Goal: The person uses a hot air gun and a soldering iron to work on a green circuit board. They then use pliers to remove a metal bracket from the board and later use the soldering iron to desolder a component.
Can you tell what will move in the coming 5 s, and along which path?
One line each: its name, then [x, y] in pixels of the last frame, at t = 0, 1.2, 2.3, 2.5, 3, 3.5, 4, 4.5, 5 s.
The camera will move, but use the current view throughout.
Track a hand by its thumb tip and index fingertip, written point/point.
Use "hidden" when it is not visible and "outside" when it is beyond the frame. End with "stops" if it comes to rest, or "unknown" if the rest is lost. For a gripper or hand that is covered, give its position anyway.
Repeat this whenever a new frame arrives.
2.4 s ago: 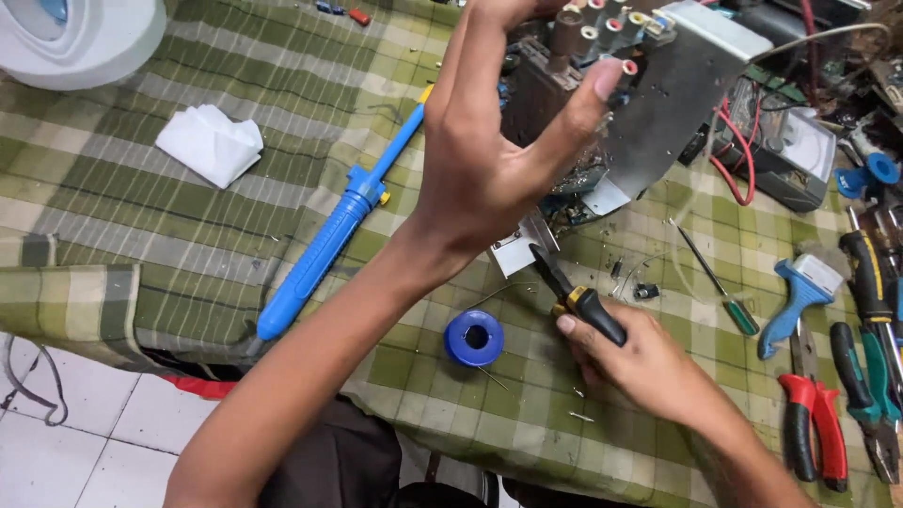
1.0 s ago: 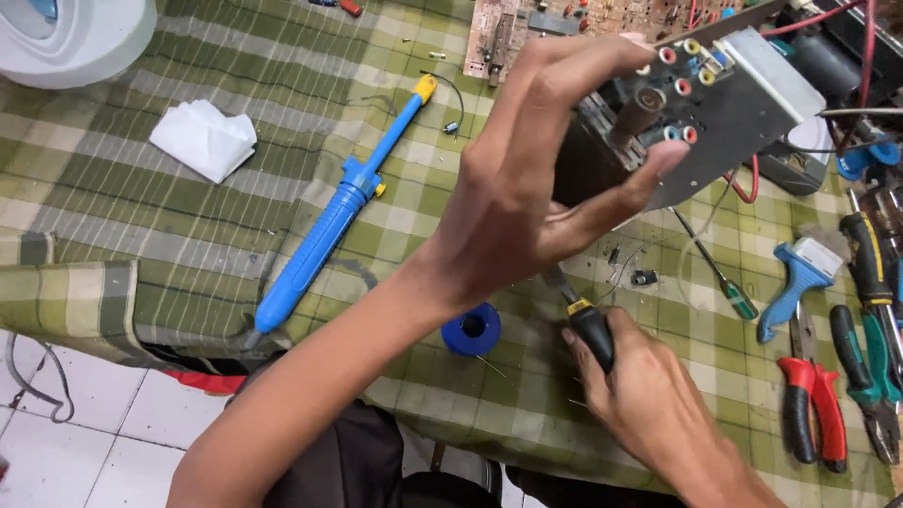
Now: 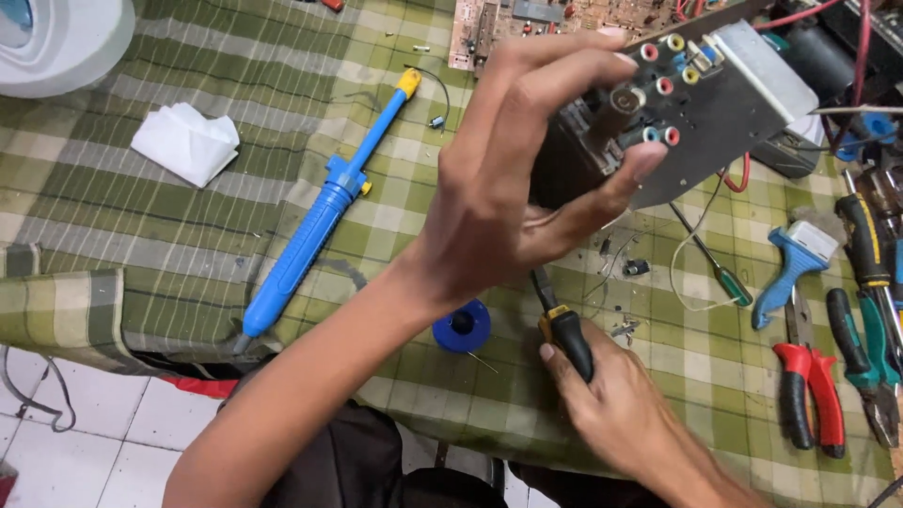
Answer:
green and brown circuit board: [656, 134] [619, 103] [627, 104] [627, 107] [621, 108] [601, 109] [573, 110] [589, 178] [583, 202]
yellow and black cutting pliers: [564, 332] [631, 302] [664, 366] stops
left hand: [648, 165]/[612, 70] [622, 108]/outside [622, 124]/[579, 9] [631, 124]/[581, 12] [628, 106]/outside [631, 98]/outside [561, 64]/outside [470, 94]/[442, 95] [532, 247]/[507, 158]
right hand: [546, 347]/[547, 342] [635, 327]/[633, 290] [492, 276]/[551, 228] [490, 285]/[551, 224] [483, 279]/[548, 259] [508, 272]/[560, 257] [515, 277]/[571, 251] [594, 290]/[632, 259] [605, 322]/[631, 276]

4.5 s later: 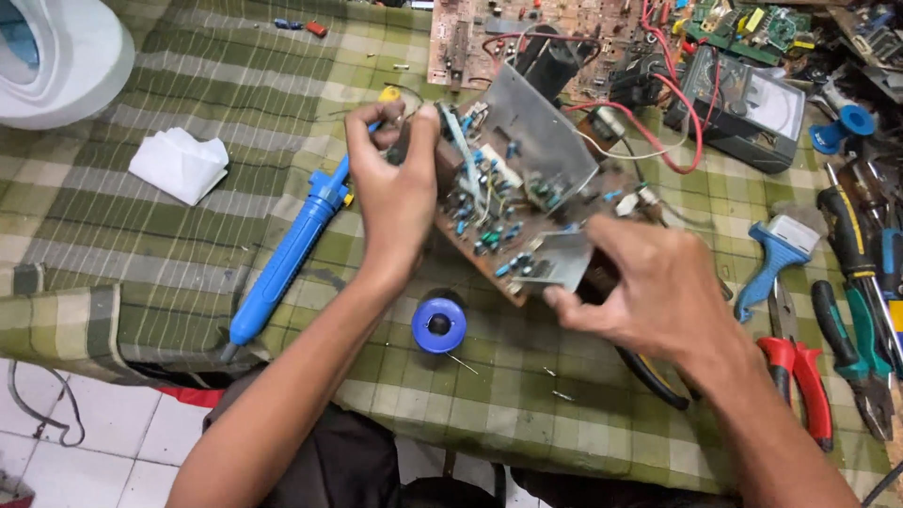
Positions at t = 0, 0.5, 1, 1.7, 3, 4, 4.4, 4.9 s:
green and brown circuit board: [543, 183] [546, 207] [546, 209] stops
left hand: [423, 111]/[402, 112] [495, 251]/[468, 168] [525, 308]/[556, 199] [516, 305]/[559, 201] [518, 308]/[561, 204] [519, 303]/[553, 207] stops
right hand: [557, 290]/[595, 260] [577, 322]/[601, 276] [549, 329]/[594, 290] [541, 329]/[592, 292] [535, 323]/[572, 270] [547, 326]/[584, 275] [553, 335]/[585, 279] [573, 343]/[615, 296]

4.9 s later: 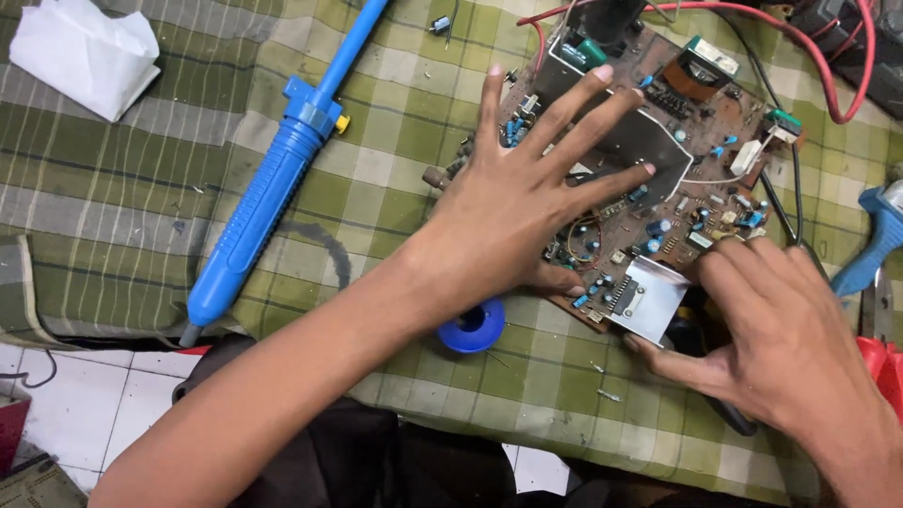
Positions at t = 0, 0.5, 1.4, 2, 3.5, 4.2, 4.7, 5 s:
green and brown circuit board: [635, 172] [635, 167] [661, 176] [682, 187] [700, 154] [705, 145] [725, 123] [727, 109]
left hand: [577, 295]/[657, 161] [576, 295]/[663, 164] [669, 375]/[738, 255] [698, 353]/[705, 242] unknown
right hand: [639, 345]/[709, 293] [608, 327]/[673, 250] [732, 291]/[799, 234] [738, 316]/[820, 209] unknown

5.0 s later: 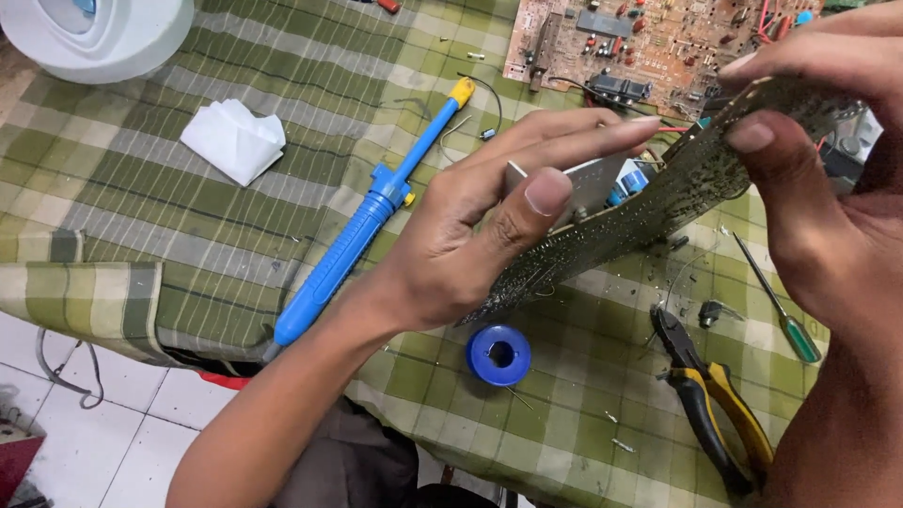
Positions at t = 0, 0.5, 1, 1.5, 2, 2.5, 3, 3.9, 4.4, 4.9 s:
green and brown circuit board: [663, 205] [661, 206] [661, 211] [669, 217] [672, 229] [652, 239] [630, 159] [642, 204] [625, 261] [609, 258]
blue solder wire spool: [499, 354] [499, 354] [499, 354] [499, 354] [499, 354] [499, 354] [506, 371] [480, 364] stops
left hand: [556, 186]/[635, 126] [508, 164]/[613, 117] [510, 151]/[589, 116] [496, 146]/[581, 151] [509, 144]/[588, 164] [523, 146]/[589, 166] [449, 77]/[529, 83] [622, 376]/[575, 256] [646, 439]/[599, 324] [630, 442]/[593, 327]
right hand: [751, 104]/[745, 65] [752, 103]/[749, 64] [760, 103]/[752, 69] [757, 102]/[770, 84] [758, 108]/[779, 93] [765, 119]/[782, 99] [516, 344]/[642, 213] [796, 350]/[749, 334] [790, 393]/[817, 323] outside

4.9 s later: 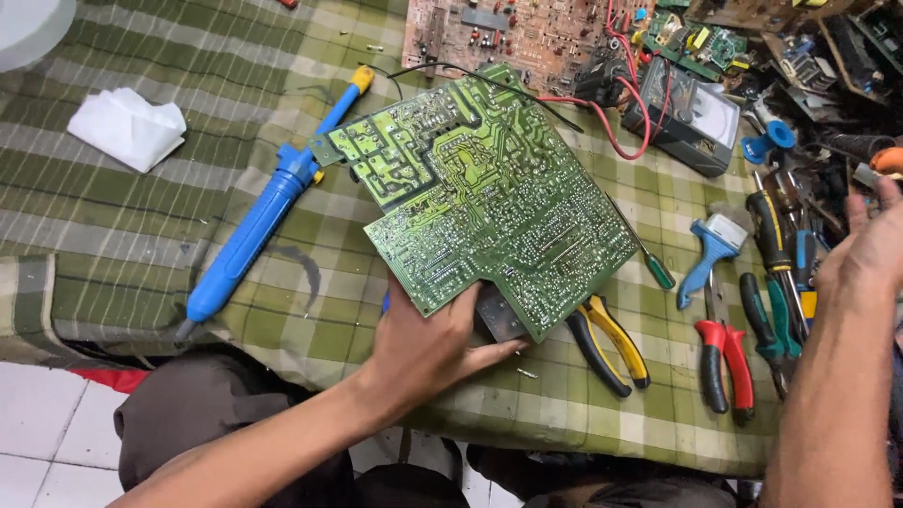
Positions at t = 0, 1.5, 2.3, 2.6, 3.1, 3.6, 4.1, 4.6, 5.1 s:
orange-handled soldering iron: [882, 158] [794, 323] [623, 416] stops
left hand: [521, 351]/[479, 255] [518, 339]/[480, 271] [519, 356]/[474, 293] [514, 352]/[466, 309] [509, 364]/[473, 287] [518, 358]/[466, 308] [520, 359]/[464, 312] [511, 347]/[472, 277] [524, 356]/[468, 299]
right hand: [902, 190]/[898, 172] [808, 393]/[767, 372] [679, 477]/[673, 450] [671, 488]/[651, 445] [646, 469]/[672, 457] [650, 467]/[677, 456] [654, 481]/[679, 465] [648, 473]/[674, 463] [655, 474]/[680, 465]

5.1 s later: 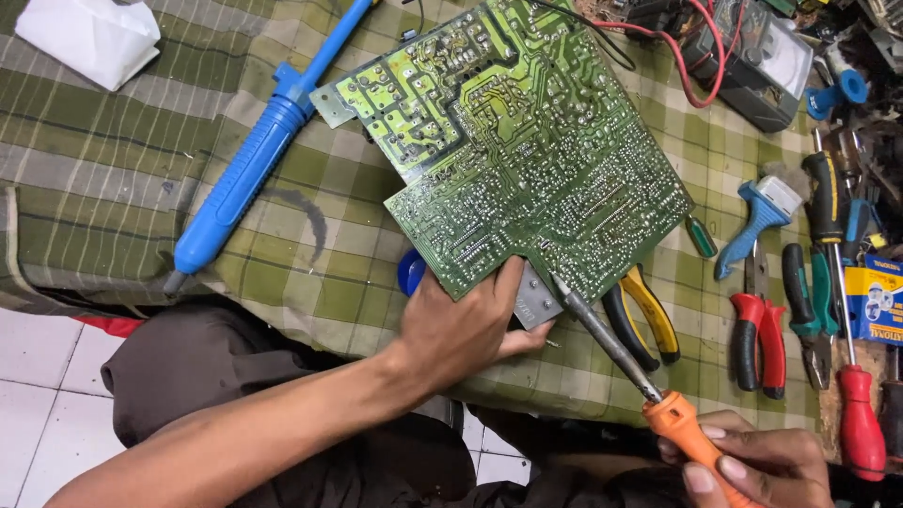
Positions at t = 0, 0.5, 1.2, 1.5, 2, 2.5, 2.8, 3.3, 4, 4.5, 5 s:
orange-handled soldering iron: [663, 408] [665, 408] [666, 410] [687, 400] [695, 398] [707, 402] [702, 399] [706, 390] [701, 386] [698, 394] [683, 418]
left hand: [558, 332]/[500, 264] [559, 330]/[499, 271] [555, 335]/[496, 276] [548, 332]/[510, 262] [565, 336]/[511, 258] [562, 328]/[507, 276] [562, 327]/[508, 274] [559, 331]/[506, 269] [555, 324]/[510, 257] [551, 318]/[512, 251] [559, 313]/[517, 258]
right hand: [697, 468]/[730, 463] [702, 464]/[731, 458] [700, 478]/[733, 469] [734, 454]/[765, 451] [740, 457]/[772, 454] [754, 451]/[779, 457] [752, 450]/[778, 445] [761, 437]/[791, 447] [755, 430]/[779, 437] [753, 443]/[769, 437] [724, 481]/[745, 451]

